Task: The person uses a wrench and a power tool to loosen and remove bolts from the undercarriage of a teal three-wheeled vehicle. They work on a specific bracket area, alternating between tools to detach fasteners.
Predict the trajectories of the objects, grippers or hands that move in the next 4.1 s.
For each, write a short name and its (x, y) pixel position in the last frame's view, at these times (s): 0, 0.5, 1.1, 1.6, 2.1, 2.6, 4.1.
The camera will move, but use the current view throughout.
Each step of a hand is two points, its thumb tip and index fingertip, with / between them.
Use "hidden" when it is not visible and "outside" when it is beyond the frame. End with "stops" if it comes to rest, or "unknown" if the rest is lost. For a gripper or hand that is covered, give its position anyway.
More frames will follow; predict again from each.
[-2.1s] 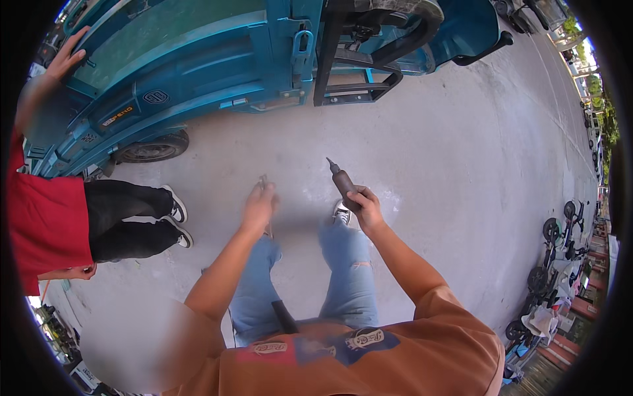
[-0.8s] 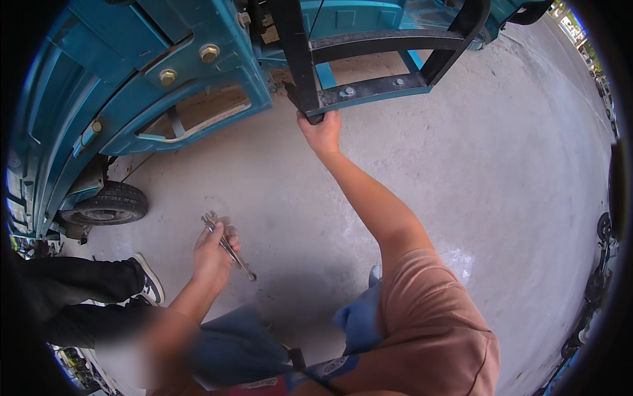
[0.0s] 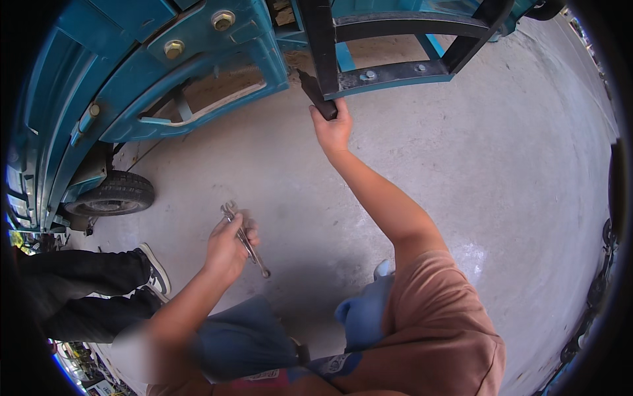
dark squeeze bottle with pointed nozzle: (319, 97) (313, 97) (313, 102) (315, 87) stops
bunch of silver wrenches: (245, 240) (250, 238) (264, 240) (264, 222) (271, 227) hidden (253, 157)
left hand: (238, 214)/(248, 213) (245, 212)/(255, 213) (260, 212)/(270, 215) (262, 204)/(269, 206) (266, 200)/(274, 201) unknown
right hand: (311, 106)/(325, 94) (307, 106)/(322, 94) (305, 110)/(320, 93) (304, 96)/(319, 93) (302, 95)/(308, 80) (309, 95)/(316, 80) (306, 99)/(321, 93)

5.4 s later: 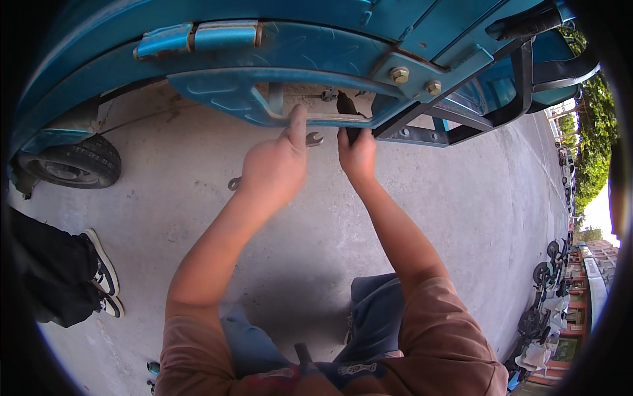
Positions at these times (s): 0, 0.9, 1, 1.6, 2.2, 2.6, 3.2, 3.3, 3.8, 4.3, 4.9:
dark squeeze bottle with pointed nozzle: (349, 116) (346, 121) (346, 121) (347, 118) (347, 121) (349, 123) (345, 121) (338, 124) (336, 121) (340, 123) (343, 123)
left hand: (289, 155)/(292, 106) (300, 150)/(291, 107) (300, 150)/(291, 107) (296, 151)/(290, 106) (300, 150)/(292, 107) (294, 153)/(291, 108) (300, 148)/(294, 105) (300, 149)/(293, 105) (297, 150)/(292, 106) (302, 149)/(293, 106) (292, 154)/(293, 108)
right hand: (342, 129)/(354, 119) (339, 132)/(356, 120) (339, 132)/(356, 120) (340, 129)/(354, 119) (339, 132)/(355, 122) (339, 133)/(357, 125) (335, 132)/(351, 124) (331, 134)/(348, 126) (329, 133)/(344, 125) (333, 136)/(348, 129) (335, 135)/(348, 132)

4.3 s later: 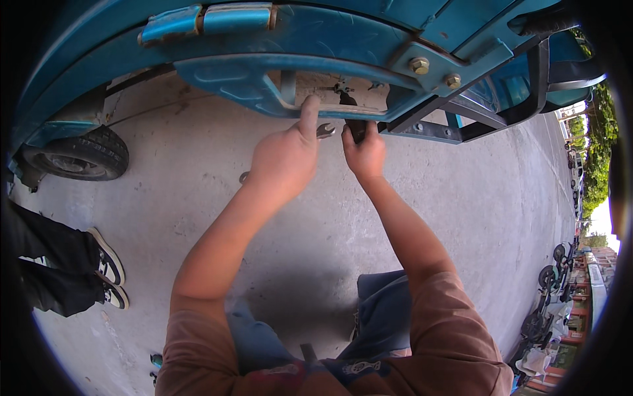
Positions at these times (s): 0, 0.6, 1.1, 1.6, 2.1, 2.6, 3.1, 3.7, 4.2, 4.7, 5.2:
dark squeeze bottle with pointed nozzle: (353, 117) (356, 117) (350, 115) (349, 115) (343, 114) (332, 114) (330, 115) (346, 116) (344, 115) (333, 114) (352, 118)
right hand: (346, 129)/(361, 123) (348, 128)/(361, 126) (343, 127)/(355, 123) (343, 127)/(356, 123) (334, 126)/(348, 122) (327, 126)/(342, 120) (325, 127)/(340, 120) (336, 127)/(350, 121) (336, 127)/(351, 121) (328, 126)/(342, 123) (344, 126)/(357, 123)

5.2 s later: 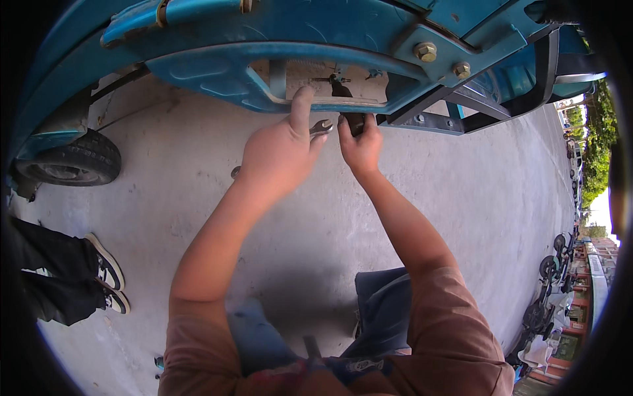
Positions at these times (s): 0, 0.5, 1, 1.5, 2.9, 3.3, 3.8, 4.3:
right hand: (341, 117)/(354, 113) (352, 116)/(368, 110) (351, 117)/(365, 111) (351, 119)/(368, 111) (347, 119)/(363, 110) stops

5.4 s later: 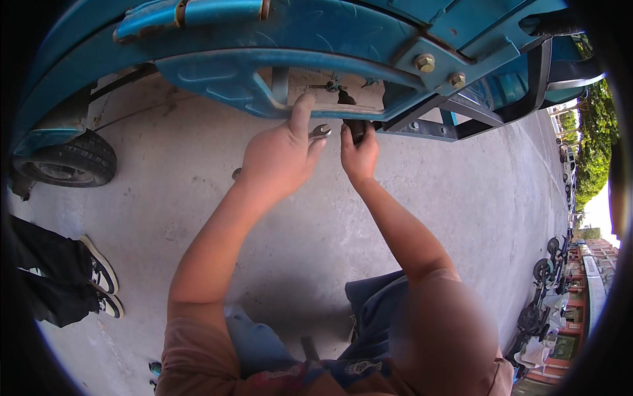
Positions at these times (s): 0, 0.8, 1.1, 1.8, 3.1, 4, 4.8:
dark squeeze bottle with pointed nozzle: (352, 117) (349, 122) (354, 119) (354, 116) (353, 116) (353, 119) (433, 122)
bunch of silver wrenches: (282, 151) (281, 151) (282, 151) (283, 151) (283, 152) (280, 150) (269, 123)
left hand: (315, 144)/(302, 96) (315, 143)/(301, 95) (316, 145)/(302, 95) (318, 143)/(303, 95) (317, 142)/(306, 97) (312, 143)/(300, 95) (289, 120)/(276, 88)
right hand: (344, 126)/(359, 118) (344, 129)/(358, 121) (346, 127)/(360, 119) (346, 126)/(361, 117) (347, 125)/(360, 119) (345, 130)/(359, 122) (436, 130)/(430, 126)

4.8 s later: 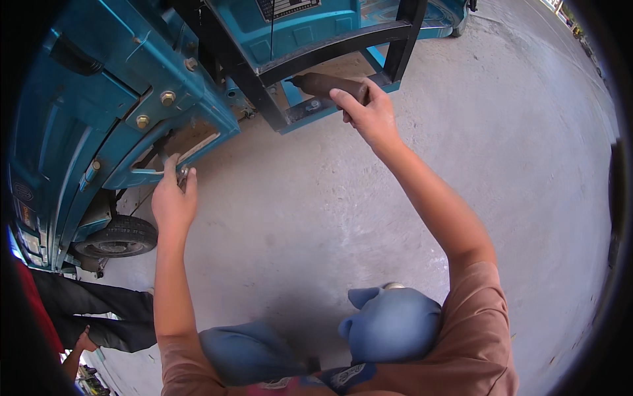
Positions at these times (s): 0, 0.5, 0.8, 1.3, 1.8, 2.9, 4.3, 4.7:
dark squeeze bottle with pointed nozzle: (332, 88) (307, 73) (308, 76) (308, 76) (309, 78) (309, 77) (310, 82) (321, 76)
bunch of silver wrenches: (182, 179) (177, 159) (178, 153) (179, 149) (180, 151) (180, 150) (179, 162) (183, 161)
left hand: (193, 171)/(178, 155) (183, 144)/(177, 144) (186, 142)/(180, 141) (186, 141)/(179, 140) (188, 140)/(181, 139) (187, 140)/(180, 138) (187, 144)/(183, 143) (200, 140)/(194, 137)
right hand: (332, 95)/(343, 91) (291, 80)/(305, 74) (293, 83)/(308, 76) (294, 84)/(309, 78) (294, 86)/(310, 78) (296, 84)/(307, 72) (293, 92)/(304, 78) (303, 84)/(327, 84)

